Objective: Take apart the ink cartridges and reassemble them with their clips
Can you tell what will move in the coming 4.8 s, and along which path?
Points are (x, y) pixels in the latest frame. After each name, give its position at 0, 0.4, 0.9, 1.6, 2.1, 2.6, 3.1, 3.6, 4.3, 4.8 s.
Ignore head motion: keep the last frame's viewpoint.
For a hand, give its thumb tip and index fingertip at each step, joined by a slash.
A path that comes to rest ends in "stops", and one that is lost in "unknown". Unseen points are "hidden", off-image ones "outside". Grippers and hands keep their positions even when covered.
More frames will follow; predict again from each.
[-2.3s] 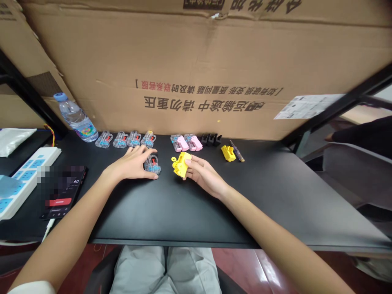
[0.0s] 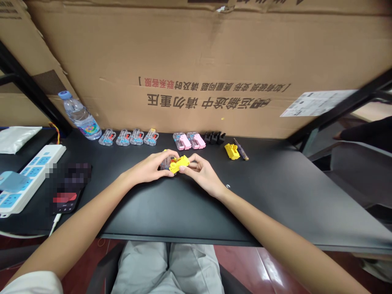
yellow plastic cartridge clip: (179, 165) (186, 159) (184, 162) (188, 154) (186, 155) (166, 155) (167, 151) (173, 139) stops
clear ink cartridge: (166, 165) (174, 160) (178, 168) (178, 147) (178, 145) (164, 147) (164, 146) (168, 138) stops
small yellow disc: hidden hidden hidden (177, 157) (177, 157) (177, 157) (177, 157) (177, 157) (174, 158) (172, 165)
left hand: (175, 175)/(179, 160) (171, 158)/(177, 147) (171, 163)/(180, 156) (176, 158)/(169, 164) (174, 158)/(168, 163) (164, 153)/(153, 162) (166, 156)/(161, 158) (171, 163)/(171, 156) (157, 153)/(158, 152) (168, 161)/(166, 163)
right hand: (180, 168)/(187, 166) (186, 159)/(189, 157) (189, 157)/(184, 156) (187, 159)/(187, 160) (185, 162)/(182, 160) (181, 165)/(179, 159) (179, 168)/(176, 168) (178, 170)/(175, 170) (175, 179)/(170, 165) (216, 144)/(213, 137)

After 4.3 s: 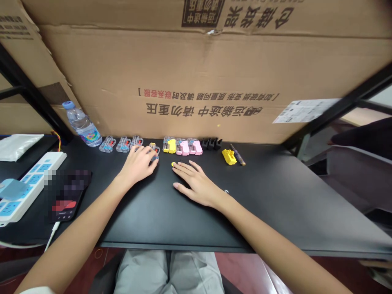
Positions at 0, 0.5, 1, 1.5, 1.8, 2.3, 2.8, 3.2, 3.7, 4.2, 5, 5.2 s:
yellow plastic cartridge clip: (229, 157) (229, 157) (227, 156) (181, 165) (171, 165) (164, 162) (163, 166) (168, 168) (173, 172) (174, 172) (173, 165) (176, 167)
small yellow disc: (173, 164) (171, 170) (171, 170) (171, 170) (171, 170) (171, 170) (171, 175) (175, 172) (177, 168) (177, 168) hidden hidden
left hand: (157, 159)/(158, 158) (167, 166)/(166, 169) (160, 165)/(159, 169) (181, 183)/(182, 156) (171, 174)/(174, 158) (164, 172)/(166, 157) (165, 176)/(168, 161) (168, 179)/(173, 161) (171, 179)/(180, 166) (172, 178)/(181, 166) (167, 173)/(176, 157) (169, 176)/(179, 160)
right hand: (175, 184)/(170, 170) (213, 150)/(210, 143) (223, 157)/(222, 155) (184, 163)/(186, 162) (181, 163)/(180, 165) (174, 172)/(168, 168) (173, 177)/(171, 175) (174, 173)/(177, 173) (175, 170)/(180, 165) (176, 168)/(180, 163) (180, 164)/(177, 166) (180, 164)/(177, 167)

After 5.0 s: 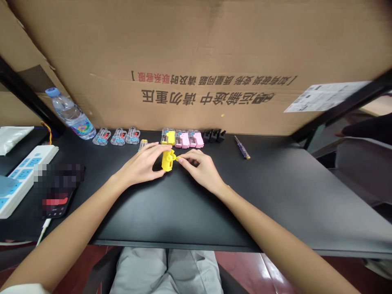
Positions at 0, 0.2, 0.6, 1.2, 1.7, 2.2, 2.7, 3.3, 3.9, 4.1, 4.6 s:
yellow plastic cartridge clip: (168, 160) (171, 164) (171, 164) (170, 158) (182, 151) (182, 155) (180, 159) (179, 160) (177, 161) (176, 162) (180, 160)
clear ink cartridge with yellow tip: (143, 145) (143, 145) (143, 145) (143, 145) (145, 151) (151, 160) (161, 160) (164, 160) (163, 159) (163, 159) (167, 161)
left hand: (164, 168)/(173, 151) (166, 171)/(176, 154) (166, 170)/(178, 156) (168, 165)/(175, 150) (148, 149)/(149, 133) (156, 167)/(154, 149) (164, 168)/(168, 153) (164, 169)/(171, 145) (163, 169)/(166, 141) (163, 169)/(167, 142) (167, 165)/(168, 137)
right hand: (178, 159)/(175, 160) (178, 158)/(175, 161) (178, 162)/(175, 163) (178, 159)/(174, 155) (187, 153)/(186, 148) (185, 154)/(184, 148) (177, 164)/(181, 153) (177, 165)/(180, 156) (174, 166)/(177, 157) (174, 167)/(176, 157) (178, 161)/(177, 150)

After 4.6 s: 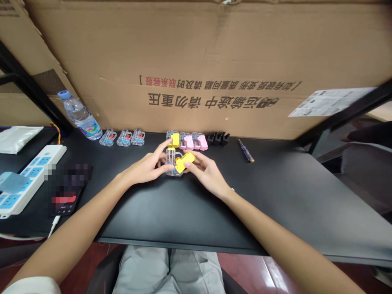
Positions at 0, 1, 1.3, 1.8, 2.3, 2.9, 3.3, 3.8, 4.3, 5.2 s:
yellow plastic cartridge clip: (185, 162) (187, 153) (183, 158) (185, 161) (157, 146) (161, 138) stops
clear ink cartridge with yellow tip: (173, 163) (175, 150) (174, 150) (183, 150) (152, 143) (156, 136) stops
clear ink cartridge: (138, 138) (138, 138) (138, 138) (138, 138) (138, 138) (138, 138) (141, 140) (158, 163) (159, 164) (160, 167)
black plastic cartridge clip: (224, 140) (224, 140) (224, 140) (224, 140) (224, 140) (224, 140) (227, 140) (222, 140) (190, 155) (187, 167)
left hand: (172, 167)/(173, 139) (176, 159)/(172, 163) (178, 164)/(172, 168) (178, 162)/(173, 166) (154, 145)/(147, 155) (165, 160)/(164, 143) (148, 151)/(148, 141) (169, 171)/(164, 165) (171, 171)/(166, 166) (174, 164)/(177, 162)
right hand: (183, 162)/(182, 152) (188, 157)/(186, 158) (184, 161)/(181, 161) (181, 165)/(178, 167) (183, 164)/(181, 168) (216, 145)/(216, 135) (224, 143)/(226, 134) (227, 145)/(226, 141) (197, 161)/(197, 145) (193, 174)/(185, 167)

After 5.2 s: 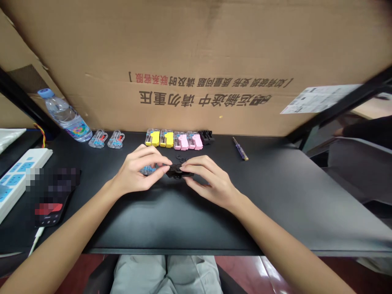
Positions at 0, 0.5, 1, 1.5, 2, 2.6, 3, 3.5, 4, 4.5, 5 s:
clear ink cartridge: (148, 170) (148, 170) (148, 170) (149, 160) (146, 156) stops
black plastic cartridge clip: (178, 171) (179, 175) (181, 175) (180, 165) (170, 165) (164, 164) (166, 167) (166, 169) (169, 171) (173, 173) (170, 180)
left hand: (167, 166)/(170, 165) (173, 173)/(175, 172) (173, 173)/(175, 170) (164, 159)/(164, 150) (161, 163)/(164, 160) (161, 164)/(163, 159) (161, 167)/(164, 164) (164, 179)/(167, 168) (173, 183)/(177, 161) (171, 183)/(178, 161) (175, 191)/(182, 169)
right hand: (187, 176)/(178, 169) (186, 178)/(177, 171) (186, 178)/(177, 170) (186, 170)/(180, 161) (186, 167)/(184, 158) (193, 170)/(190, 169) (195, 160)/(193, 164) (196, 164)/(194, 163) (195, 169)/(192, 167) (193, 171)/(191, 170) (192, 172)/(188, 170)

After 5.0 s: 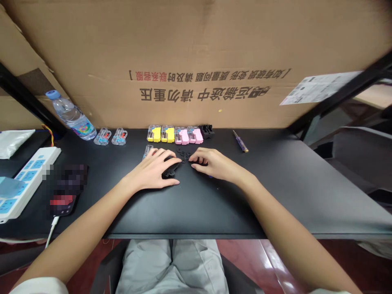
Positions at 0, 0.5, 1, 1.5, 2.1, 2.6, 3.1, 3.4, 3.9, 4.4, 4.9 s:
black plastic cartridge clip: (171, 170) (170, 171) (170, 163) (170, 162) (170, 163) (171, 162) (174, 164) (173, 165) (173, 165) (173, 165) (176, 159)
small black disc: hidden (192, 165) (181, 164) (175, 166) (174, 166) (175, 164) (177, 165) (176, 167) (176, 167) (176, 167) (178, 160)
left hand: (177, 182)/(183, 162) (175, 184)/(180, 164) (172, 169)/(175, 151) (173, 164)/(173, 149) (175, 165)/(174, 150) (178, 170)/(174, 150) (179, 175)/(177, 153) (178, 172)/(177, 153) (178, 167)/(177, 152) (177, 167)/(176, 152) (183, 169)/(177, 150)
right hand: (193, 165)/(190, 163) (194, 166)/(192, 165) (182, 164)/(179, 162) (176, 166)/(178, 166) (174, 165)/(176, 158) (178, 162)/(177, 155) (178, 162)/(176, 157) (177, 166)/(176, 158) (176, 168)/(176, 159) (175, 167)/(176, 160) (189, 157)/(182, 147)

